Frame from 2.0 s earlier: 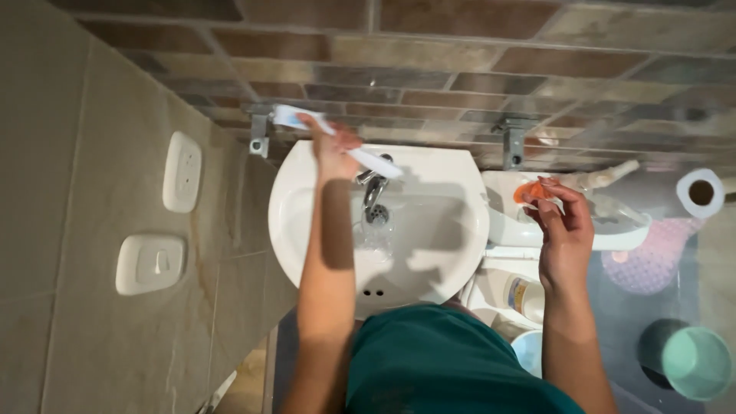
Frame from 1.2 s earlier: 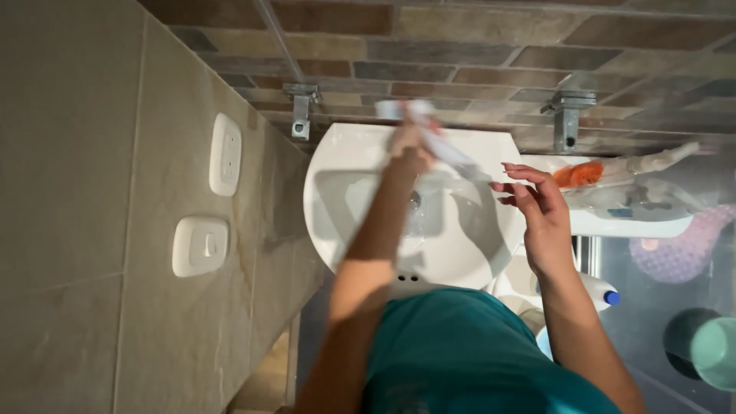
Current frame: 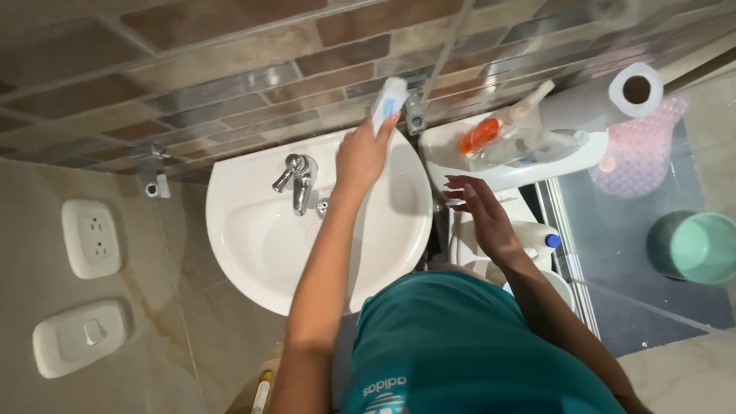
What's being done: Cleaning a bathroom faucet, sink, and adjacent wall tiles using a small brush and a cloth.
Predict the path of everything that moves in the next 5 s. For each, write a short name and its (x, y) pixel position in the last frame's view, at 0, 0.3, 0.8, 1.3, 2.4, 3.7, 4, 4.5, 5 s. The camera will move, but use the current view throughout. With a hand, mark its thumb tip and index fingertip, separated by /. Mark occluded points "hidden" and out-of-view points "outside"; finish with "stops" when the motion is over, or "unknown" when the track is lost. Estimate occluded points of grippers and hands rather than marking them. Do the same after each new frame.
white long-handled scrub brush: (370, 144) (381, 125) (370, 120) (364, 125) (142, 233) (308, 241) (302, 241) (256, 265) (123, 229)
chrome faucet lever: (285, 176) (285, 176) (285, 176) (285, 176) (285, 176) (304, 161) (297, 162) stops
left hand: (400, 118)/(379, 134) (415, 110)/(383, 124) (404, 107)/(373, 131) (398, 111)/(369, 135) (157, 189)/(167, 206) (321, 224)/(312, 212) (321, 225)/(310, 209) (271, 252)/(264, 233) (140, 213)/(88, 168)
right hand: (468, 184)/(451, 180) (481, 168)/(463, 160) (481, 176)/(470, 168) (459, 177)/(450, 172) (324, 220)/(313, 212) (290, 179)/(295, 164) (300, 194)/(300, 179) (283, 177)/(290, 169) (312, 220)/(316, 201)

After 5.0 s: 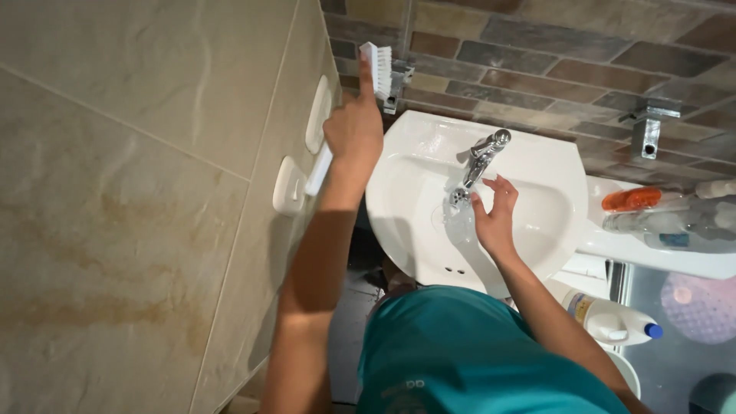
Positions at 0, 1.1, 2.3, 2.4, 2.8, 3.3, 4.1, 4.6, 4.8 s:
white long-handled scrub brush: (345, 121) (346, 117) (350, 106) (350, 106) (350, 104) (353, 134) (360, 118) (370, 157) (386, 164)
left hand: (363, 115)/(362, 56) (369, 103)/(383, 59) (378, 96)/(393, 63) (378, 96)/(393, 62) (380, 96)/(393, 60) (374, 120)/(380, 95) (378, 106)/(386, 77) (375, 140)/(373, 125) (384, 143)/(388, 133)
right hand: (476, 195)/(483, 181) (486, 200)/(487, 191) (487, 200)/(489, 191) (487, 200)/(488, 191) (484, 201)/(487, 190) (475, 207)/(479, 196) stops

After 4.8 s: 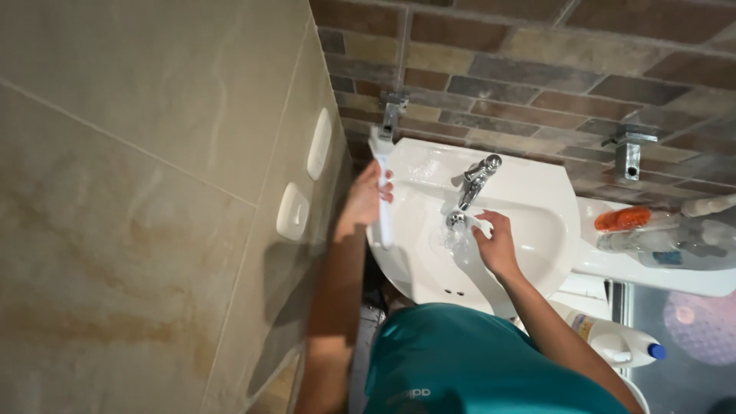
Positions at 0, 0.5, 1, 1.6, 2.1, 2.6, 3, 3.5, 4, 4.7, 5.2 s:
white long-handled scrub brush: (383, 187) (428, 167) (434, 161) (420, 133) (430, 184) (376, 195) (419, 199) (403, 201) (402, 249) (426, 158) (435, 155)
left hand: (381, 167)/(384, 158) (417, 143)/(407, 136) (421, 142)/(413, 134) (394, 107)/(408, 113) (419, 160)/(424, 163) (395, 171)/(388, 175) (431, 191)/(430, 167) (417, 189)/(416, 168) (404, 246)/(417, 219) (435, 161)/(452, 137) (449, 158)/(461, 139)
right hand: (473, 229)/(477, 217) (484, 238)/(487, 227) (507, 241)/(509, 230) (498, 234)/(498, 226) (497, 237)/(497, 229) (494, 237)/(496, 230) (486, 247)/(489, 238) (489, 258)/(493, 248) (473, 177)/(516, 152) (462, 179)/(480, 154) (460, 176)/(495, 149)

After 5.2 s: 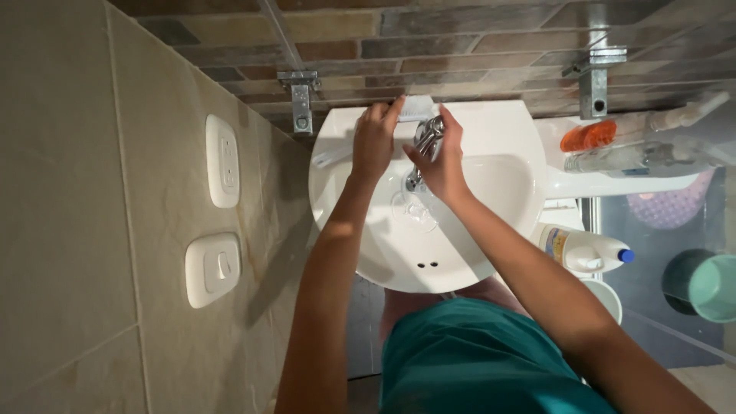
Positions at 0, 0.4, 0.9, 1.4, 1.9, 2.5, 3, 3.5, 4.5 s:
white long-handled scrub brush: (374, 132) (393, 112) (394, 133) stops
clear round soap dish: (412, 209) (412, 209) (412, 209) (412, 209) (412, 209) (413, 204) (404, 201) (409, 198) (430, 189)
left hand: (392, 123)/(401, 98) (427, 108)/(439, 86) (382, 149)/(374, 133) (437, 192)/(405, 173) (426, 192)/(411, 183) (413, 187)/(413, 186) (401, 198)/(393, 178) (385, 184)/(392, 180) (417, 175)/(412, 166)
right hand: (407, 149)/(441, 108) (451, 171)/(476, 146) (414, 160)/(418, 136) (408, 155)/(409, 146) (407, 156)/(408, 149) (461, 150)/(464, 135) (425, 181)/(419, 179) (426, 172)/(407, 186) (445, 166)/(437, 162)

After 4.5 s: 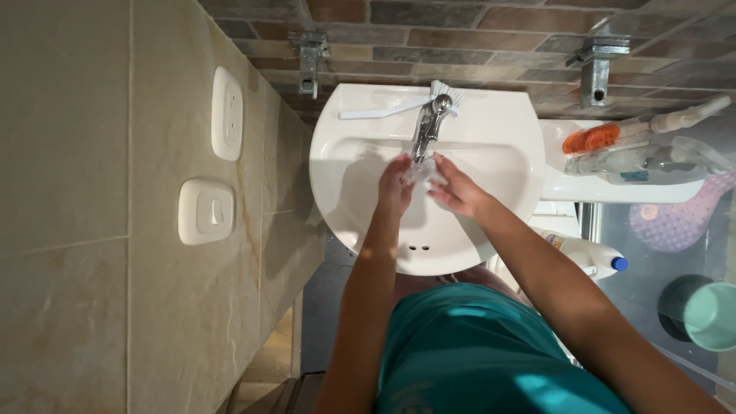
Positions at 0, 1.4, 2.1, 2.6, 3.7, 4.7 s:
clear round soap dish: (422, 175) (408, 182) (414, 183) (397, 187) (445, 195) (413, 192)
chrome faucet lever: (434, 117) (434, 117) (434, 117) (412, 115) (422, 118) (421, 118)
left hand: (412, 162)/(408, 154) (389, 173)/(395, 176) (403, 168)/(402, 162) (387, 179)/(383, 165) (443, 195)/(447, 185) (403, 181)/(399, 174)
right hand: (439, 152)/(431, 150) (428, 160)/(414, 180) (435, 151)/(447, 111) (407, 122)/(412, 109) (453, 197)/(450, 181) (413, 137)/(416, 93)

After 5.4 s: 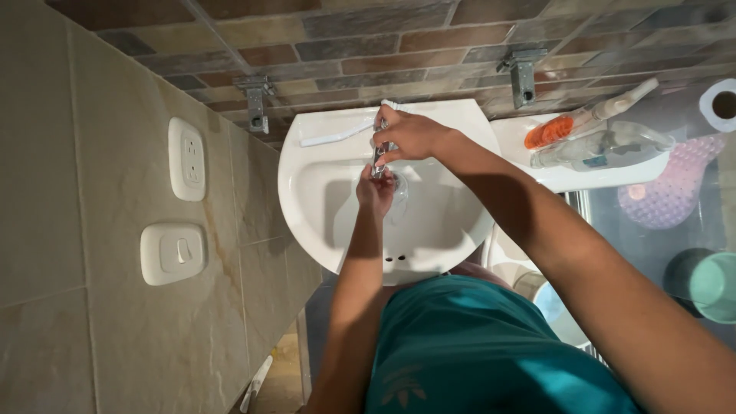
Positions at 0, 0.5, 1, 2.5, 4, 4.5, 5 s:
left hand: (368, 163)/(381, 165) (392, 180)/(396, 196) (457, 150)/(459, 173) (383, 177)/(395, 180) (373, 141)/(369, 138) (380, 186)/(396, 185) (406, 171)/(412, 182)
right hand: (379, 166)/(381, 148) (408, 159)/(407, 137) (449, 175)/(443, 176) (424, 169)/(429, 179) (384, 187)/(379, 183) (393, 185)/(385, 190) (416, 175)/(408, 185)

